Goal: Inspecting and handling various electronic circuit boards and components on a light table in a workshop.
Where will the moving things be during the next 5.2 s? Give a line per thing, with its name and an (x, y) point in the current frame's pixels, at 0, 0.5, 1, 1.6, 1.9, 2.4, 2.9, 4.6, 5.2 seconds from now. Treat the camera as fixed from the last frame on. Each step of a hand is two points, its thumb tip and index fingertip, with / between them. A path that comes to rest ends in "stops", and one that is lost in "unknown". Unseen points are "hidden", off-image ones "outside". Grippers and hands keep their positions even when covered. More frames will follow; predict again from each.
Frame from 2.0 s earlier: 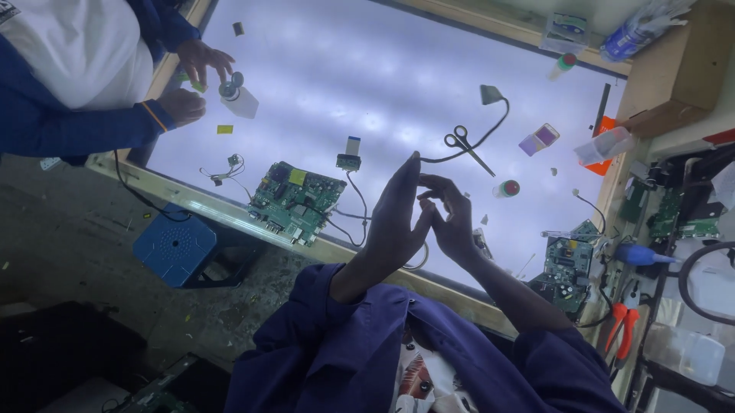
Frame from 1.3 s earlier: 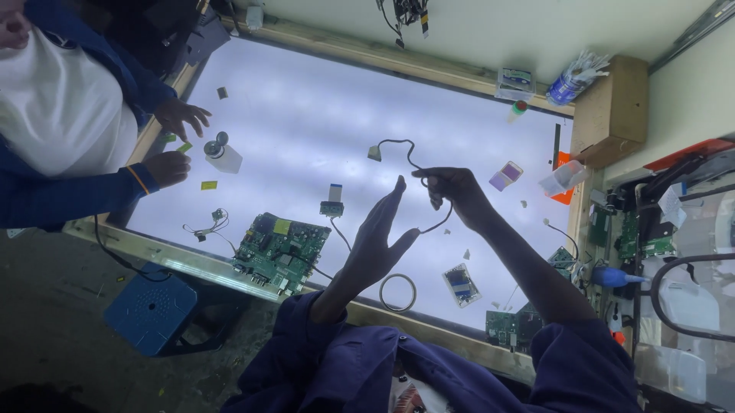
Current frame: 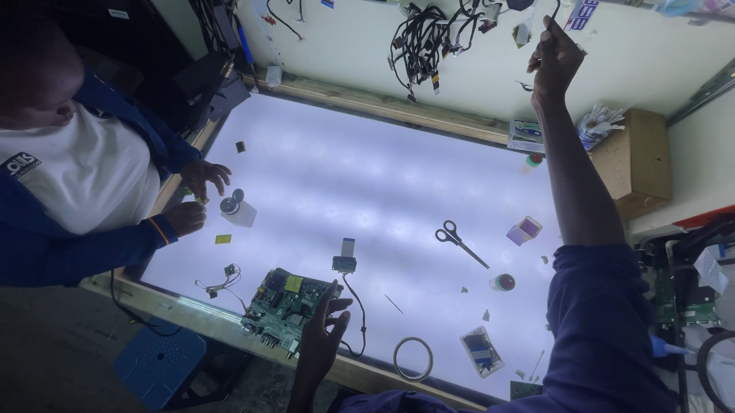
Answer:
long black cable with flat connector: (550, 25) (534, 53) (492, 68) (485, 34) (486, 19) hidden hidden hidden hidden
clear plastic container: (586, 234) (586, 234) (586, 234) (586, 234) (586, 234) (586, 234) (585, 230) hidden (551, 135)
small bottle with red and green cap: (532, 162) (532, 162) (532, 162) (532, 162) (532, 162) (532, 162) (532, 162) (532, 159) (491, 123)
left hand: (345, 312)/(334, 281) (347, 316)/(336, 285) (344, 317)/(335, 287) (342, 314)/(336, 287) (340, 312)/(337, 288) (367, 324)/(370, 301) (384, 338)/(385, 314) (383, 306)/(381, 292) (373, 304)/(373, 287)
right hand: (546, 30)/(547, 14) (520, 58)/(525, 48) (464, 75)/(466, 71) (483, 15)/(474, 26) (478, 17)/(468, 43) (450, 202)/(456, 183) (564, 242)/(599, 216) (529, 155)/(541, 153) (485, 131)/(492, 120)

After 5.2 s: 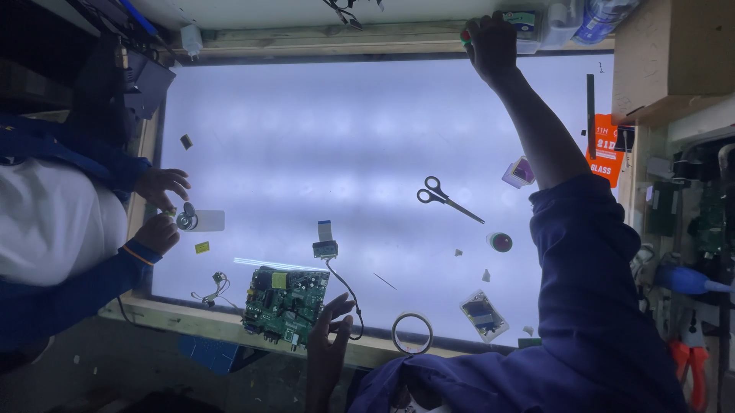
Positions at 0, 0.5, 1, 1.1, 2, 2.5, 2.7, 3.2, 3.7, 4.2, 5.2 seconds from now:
small bottle with red and green cap: (467, 38) hidden hidden hidden hidden hidden hidden (498, 41) stops
small purple translucent box: (519, 172) (519, 172) (544, 148) (562, 116) hidden hidden (596, 93) stops
orange printed card: (605, 150) (605, 150) (605, 150) (605, 150) (605, 150) (594, 179) (575, 173) (568, 178) outside outside hidden
left hand: (348, 319)/(347, 296) (347, 309)/(347, 288) (358, 347)/(359, 322) (359, 349)/(358, 323) (373, 344)/(375, 318) (362, 366)/(367, 344) (362, 374)/(365, 346) (353, 386)/(355, 355) (363, 378)/(368, 352) (362, 368)/(364, 339) (362, 373)/(363, 344)
right hand: (465, 46)/(471, 30) (506, 80)/(511, 77) (542, 156)/(554, 134) (557, 122)/(580, 107) (572, 194)/(602, 181) (556, 191)/(601, 185) (557, 185)/(596, 169) (555, 182)/(594, 174) (704, 137)/(699, 139) (705, 111)/(705, 108) unknown

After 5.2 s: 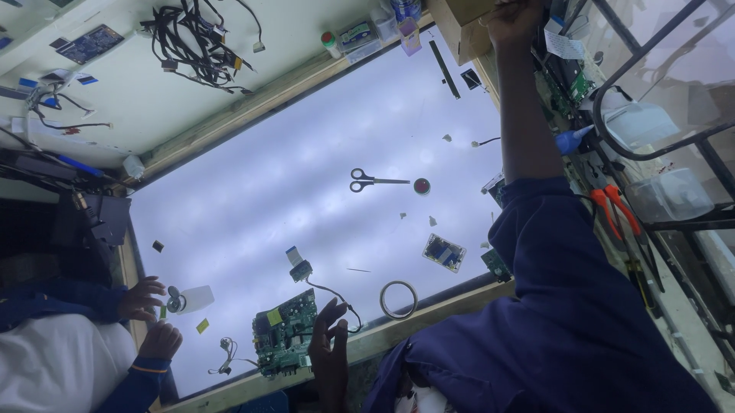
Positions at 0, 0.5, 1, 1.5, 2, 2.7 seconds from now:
long thin circuit strip: (444, 69) (444, 69) (444, 65) (458, 90) (548, 105) hidden
left hand: (341, 321)/(336, 301) (345, 312)/(340, 294) (342, 313)/(339, 295) (348, 314)/(346, 295) (362, 316)/(358, 295) (341, 301)/(337, 282)

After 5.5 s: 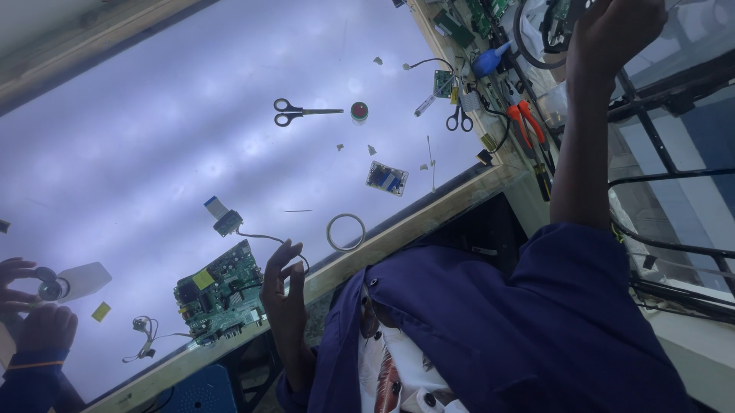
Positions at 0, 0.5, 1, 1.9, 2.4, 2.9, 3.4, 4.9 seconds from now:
stack of green circuit boards: (565, 23) hidden hidden outside hidden hidden hidden hidden
blue bulb-shaped squeeze bottle with nozzle: (488, 62) (488, 62) (488, 62) (369, 18) outside hidden hidden hidden
black-handled scissors with yellow pivot: (303, 111) (303, 111) (303, 111) (303, 111) (303, 111) (303, 111) (296, 116) (316, 261)
left hand: (239, 271)/(228, 254) (43, 306)/(41, 308) (106, 296)/(103, 294) (296, 252)/(287, 232) (262, 238)/(256, 226) (259, 227)/(250, 216) (295, 235)/(282, 216) (330, 243)/(342, 252)

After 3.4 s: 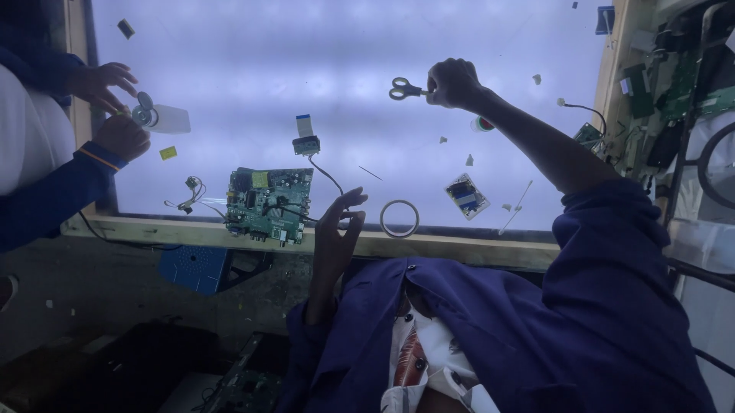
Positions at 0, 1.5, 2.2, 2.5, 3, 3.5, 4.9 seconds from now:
black-handled scissors with yellow pivot: (421, 91) (362, 245) (376, 243) (369, 242) (358, 247) stops
small yellow-green film piece: (591, 233) (591, 233) (594, 228) (573, 220) (481, 210) hidden hidden
small yellow film piece: (593, 172) (593, 172) (593, 172) (593, 172) (593, 172) (597, 168) (478, 209)
left hand: (362, 215)/(361, 190) (386, 239)/(390, 251) (403, 240)/(405, 252) (394, 239)/(397, 251) (384, 241)/(388, 252) stops
right hand: (429, 101)/(431, 96) (449, 220)/(467, 195) (581, 231)/(597, 229) (568, 226)/(566, 225) (480, 209)/(479, 202) (578, 177)/(590, 171) (477, 211)/(474, 207)

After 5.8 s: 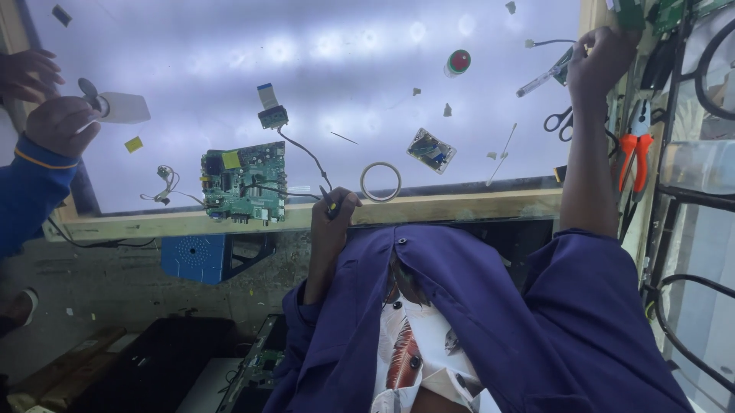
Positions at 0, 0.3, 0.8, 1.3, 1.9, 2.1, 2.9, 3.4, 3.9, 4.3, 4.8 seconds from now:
black-handled scissors with yellow pivot: (332, 205) (337, 203) (339, 203) (290, 239) (271, 263) (272, 258) (287, 243) (286, 243) (293, 227) (331, 219) (312, 216)
short black cable with white connector: (563, 41) (590, 16) (431, 118) (357, 170) (344, 170) (343, 171) (368, 193) (363, 199) (389, 165) (349, 205) (340, 219)
clear-handled tester screwdriver: (537, 81) (532, 77) (503, 64) stops
left hand: (353, 195)/(359, 208) (356, 193)/(361, 206) (373, 186)/(367, 169) (314, 215)/(323, 210) (294, 235)/(307, 221) (296, 230)/(306, 220) (311, 222)/(310, 216) (307, 219)/(308, 216) (311, 208)/(311, 202) (356, 201)/(365, 199) (331, 198)/(339, 220)
right hand: (592, 39)/(585, 41) (590, 33)/(588, 20) (434, 126)/(427, 120) (359, 190)/(355, 185) (352, 188)/(347, 186) (354, 188)/(348, 186) (368, 208)/(362, 203) (357, 212)/(352, 207) (382, 180)/(382, 184) (358, 221)/(366, 219) (446, 67)/(461, 45)

